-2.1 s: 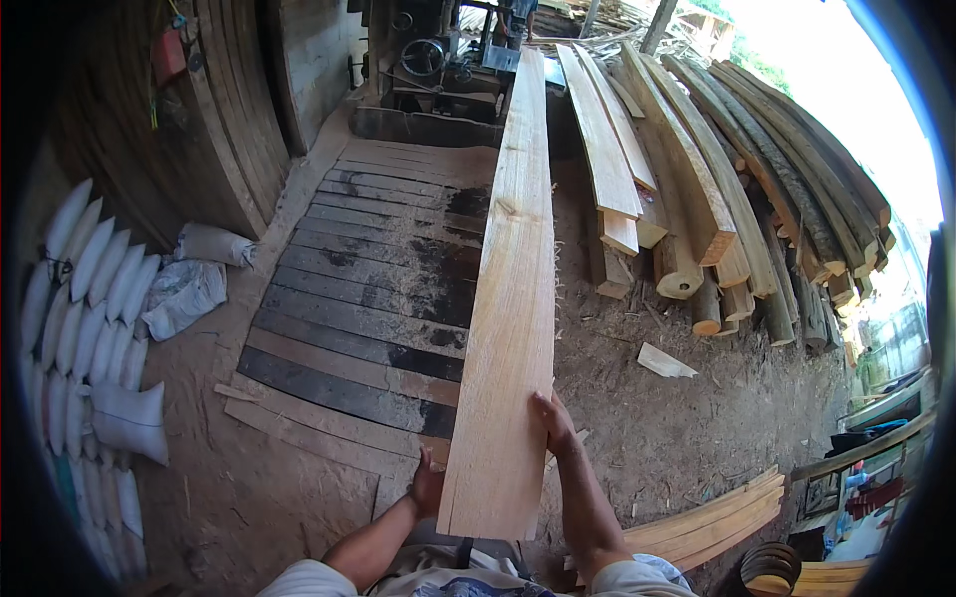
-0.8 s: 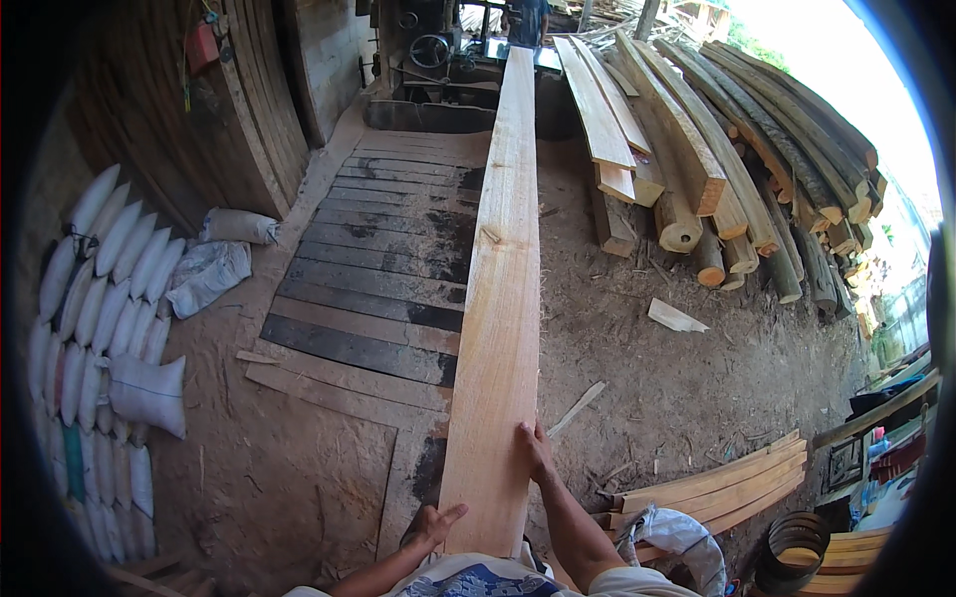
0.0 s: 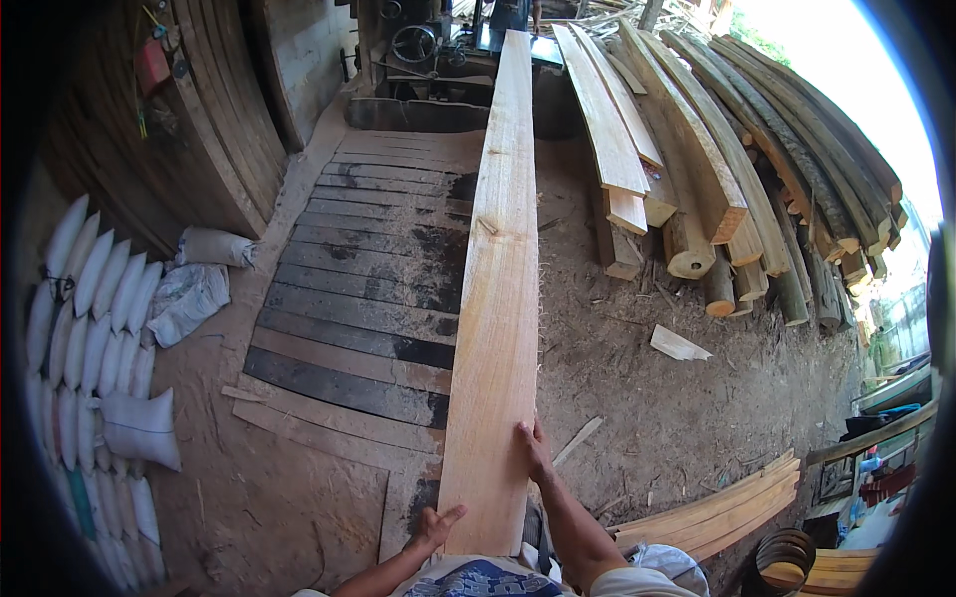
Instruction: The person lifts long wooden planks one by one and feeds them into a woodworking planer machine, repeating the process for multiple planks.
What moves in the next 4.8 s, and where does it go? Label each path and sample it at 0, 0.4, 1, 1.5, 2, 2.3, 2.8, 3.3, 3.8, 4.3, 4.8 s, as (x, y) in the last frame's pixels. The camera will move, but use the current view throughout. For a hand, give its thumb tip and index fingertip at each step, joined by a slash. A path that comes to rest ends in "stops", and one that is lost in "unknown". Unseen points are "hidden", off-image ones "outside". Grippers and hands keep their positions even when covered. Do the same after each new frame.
long pale wooden plank with a knot: (499, 306) (498, 270) (504, 216) (508, 172) (512, 127) (511, 112) (512, 90) (514, 72) (512, 61) (516, 55) (517, 51)
left hand: (464, 511)/(444, 530) (463, 477)/(450, 485) (470, 412)/(457, 424) (483, 332)/(463, 358) (495, 246)/(480, 270) (497, 210)/(484, 231) (503, 167)/(488, 185) (506, 132)/(500, 147) (508, 98)/(503, 110) (513, 78)/(510, 89) (495, 74)/(489, 85)
right hand: (521, 425)/(529, 410) (520, 387)/(526, 375) (526, 326)/(530, 321) (530, 267)/(532, 264) (533, 201)/(535, 204) (532, 171)/(535, 174) (532, 137)/(536, 140) (532, 107)/(534, 111) (529, 83)/(532, 88) (533, 82)/(537, 85) (532, 72)/(534, 74)

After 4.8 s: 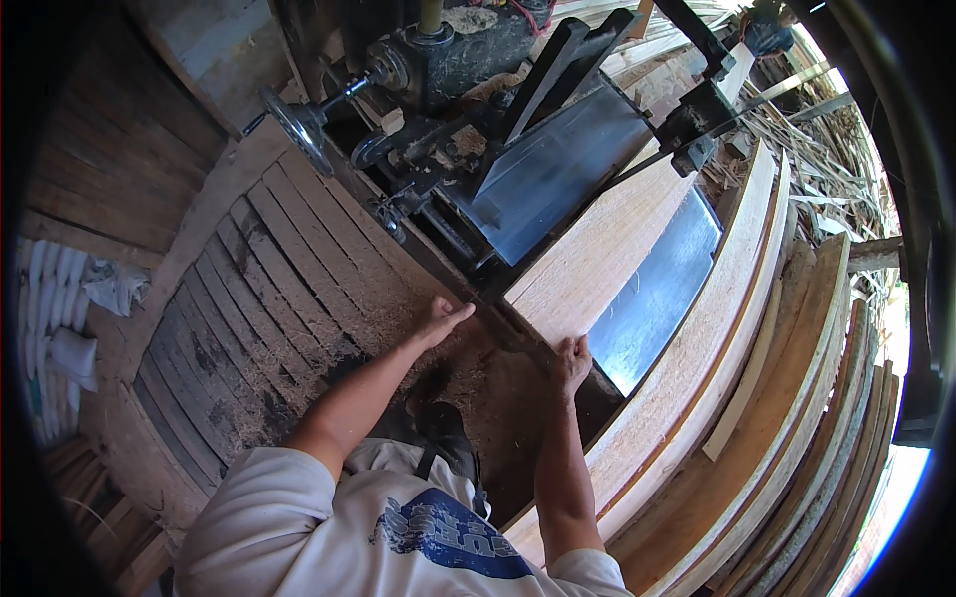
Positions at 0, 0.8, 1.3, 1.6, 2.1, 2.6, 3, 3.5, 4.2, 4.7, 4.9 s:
long pale wooden plank with a knot: (615, 236) (663, 178) (663, 178) (663, 178) (425, 413) (286, 543) (235, 568) (192, 568) stops
left hand: (470, 308)/(448, 311) (313, 416)/(305, 423) (299, 417)/(292, 420) (272, 413)/(266, 410) (194, 488)/(193, 488) (220, 577)/(227, 569) (191, 589)/(193, 580) (163, 586)/(163, 580) (168, 585)/(170, 579) (171, 578)/(173, 572) (174, 575)/(177, 569)
right hand: (570, 339)/(577, 335) (619, 261)/(626, 250) (597, 383)/(606, 376) (542, 450)/(560, 443) (340, 552)/(352, 542) (250, 596)/(259, 592) outside outside/(197, 595) (192, 596)/(200, 592) (197, 589)/(205, 585) unknown

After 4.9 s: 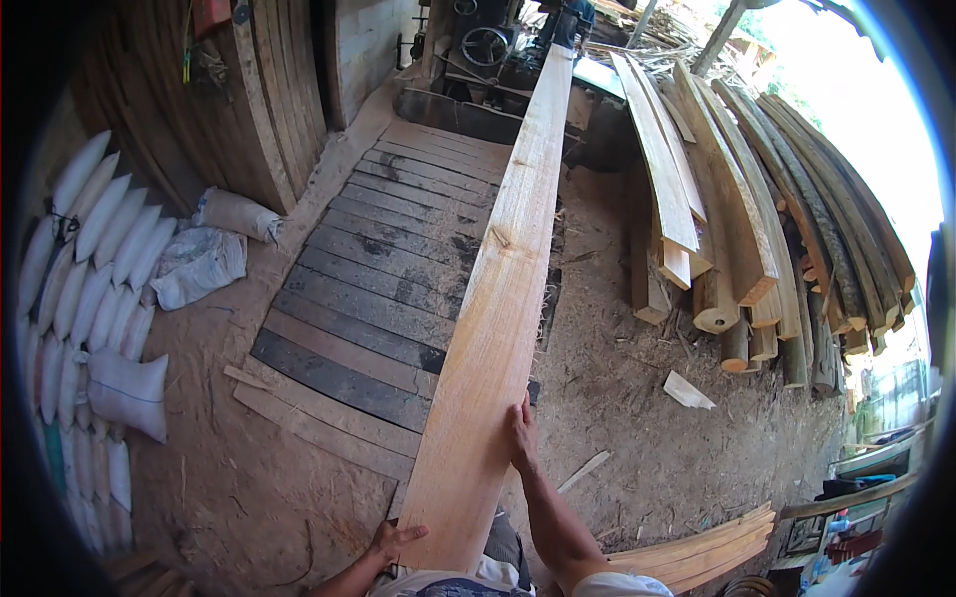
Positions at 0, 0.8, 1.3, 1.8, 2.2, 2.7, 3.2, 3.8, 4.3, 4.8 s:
long pale wooden plank with a knot: (497, 316) (537, 160) (545, 115) (554, 89) (558, 77) (563, 52) hidden hidden hidden hidden
long pale wooden plank with a splintered edge: (662, 157) (662, 157) (662, 157) (662, 157) (662, 157) (662, 157) (662, 157) (649, 139) (650, 141) (623, 140)
left hand: (424, 532)/(418, 531) (496, 291)/(486, 305) (523, 184)/(517, 197) (541, 125)/(535, 136) (545, 91)/(541, 104) (538, 121)/(534, 129) (544, 130)/(533, 133) (632, 145)/(622, 157) (636, 146)/(613, 155) (620, 152)/(605, 166)

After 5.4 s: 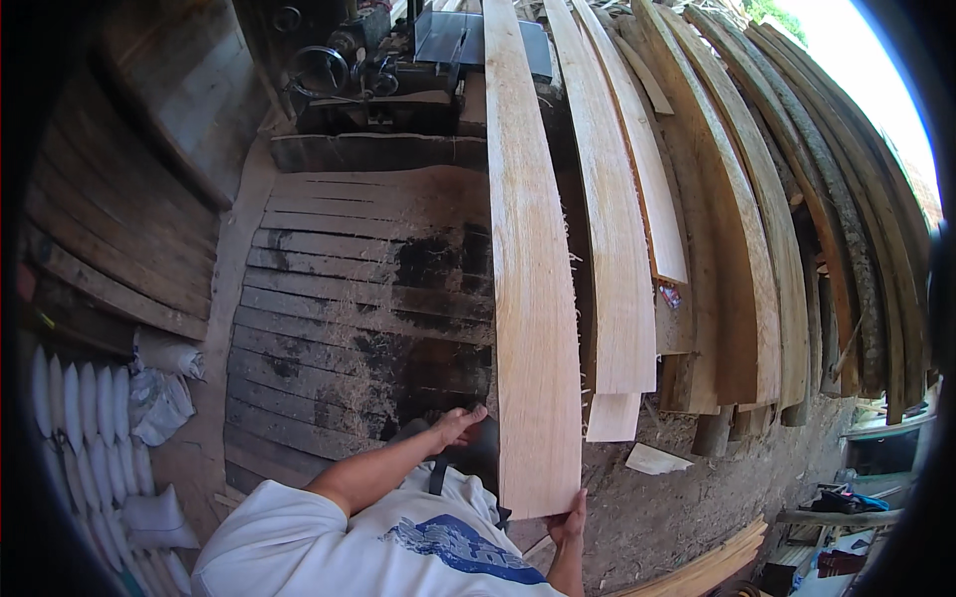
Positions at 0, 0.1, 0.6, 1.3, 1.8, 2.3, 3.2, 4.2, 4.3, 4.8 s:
long pale wooden plank with a splintered edge: (532, 269) (522, 277) (459, 418) outside outside outside (425, 575) (435, 430) (442, 407) (458, 280)
left hand: (486, 408)/(480, 418) (485, 453)/(480, 455) (428, 552)/(434, 543) outside outside outside outside (414, 587)/(404, 596) (415, 575)/(401, 586) (419, 489)/(410, 500)
right hand: (585, 494)/(561, 485) (571, 488)/(543, 480) (488, 569)/(463, 560) outside outside outside outside (463, 525)/(472, 504) (467, 506)/(476, 485) unknown

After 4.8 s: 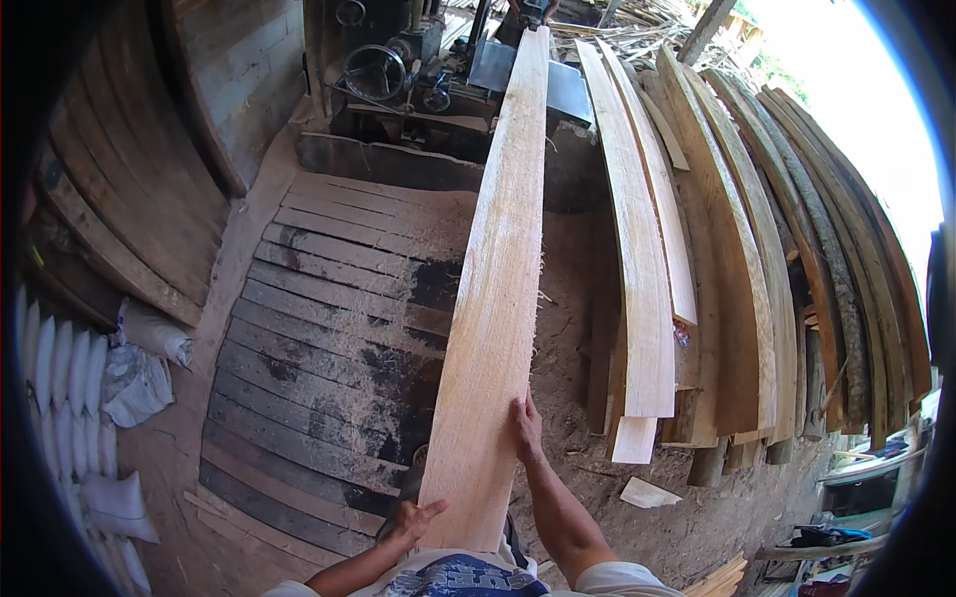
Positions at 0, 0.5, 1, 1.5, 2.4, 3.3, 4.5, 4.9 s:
long pale wooden plank with a splintered edge: (499, 298) (511, 218) (518, 165) (522, 132) (529, 91) (532, 69) (538, 113) (527, 207)
left hand: (446, 507)/(432, 519) (471, 390)/(458, 407) (489, 294)/(479, 309) (503, 208)/(494, 226) (516, 121)/(503, 137) (426, 262)/(427, 278) (403, 220)/(395, 232) (333, 458)/(331, 473)

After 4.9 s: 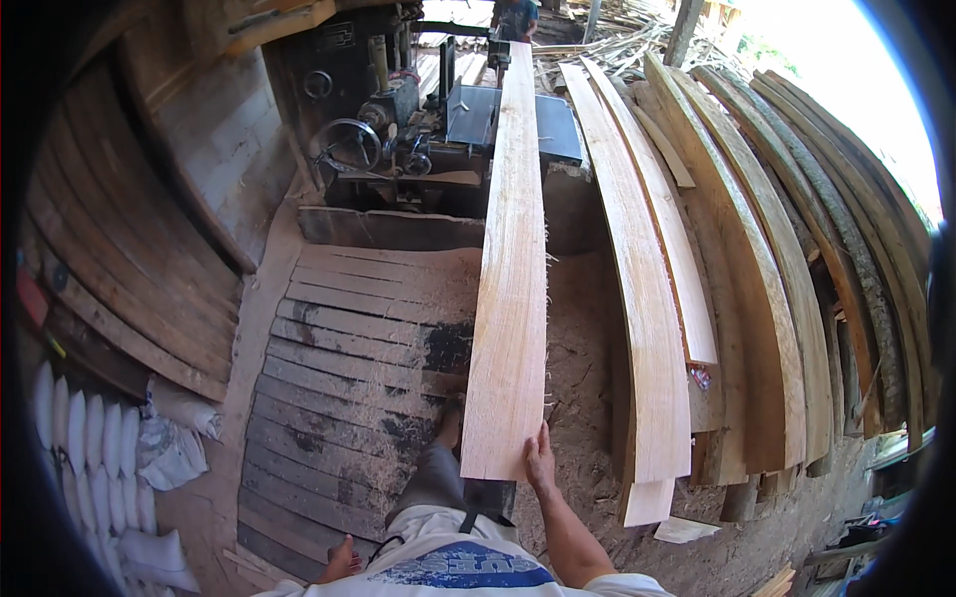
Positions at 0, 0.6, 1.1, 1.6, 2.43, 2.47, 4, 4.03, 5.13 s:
long pale wooden plank with a splintered edge: (512, 276) (469, 552) outside outside outside outside (443, 246) (444, 237) (471, 117)
left hand: (355, 532)/(354, 544) outside outside unknown
right hand: (535, 438)/(548, 422) outside outside outside outside outside (463, 356)/(471, 347) (465, 348)/(474, 338) (488, 166)/(492, 170)

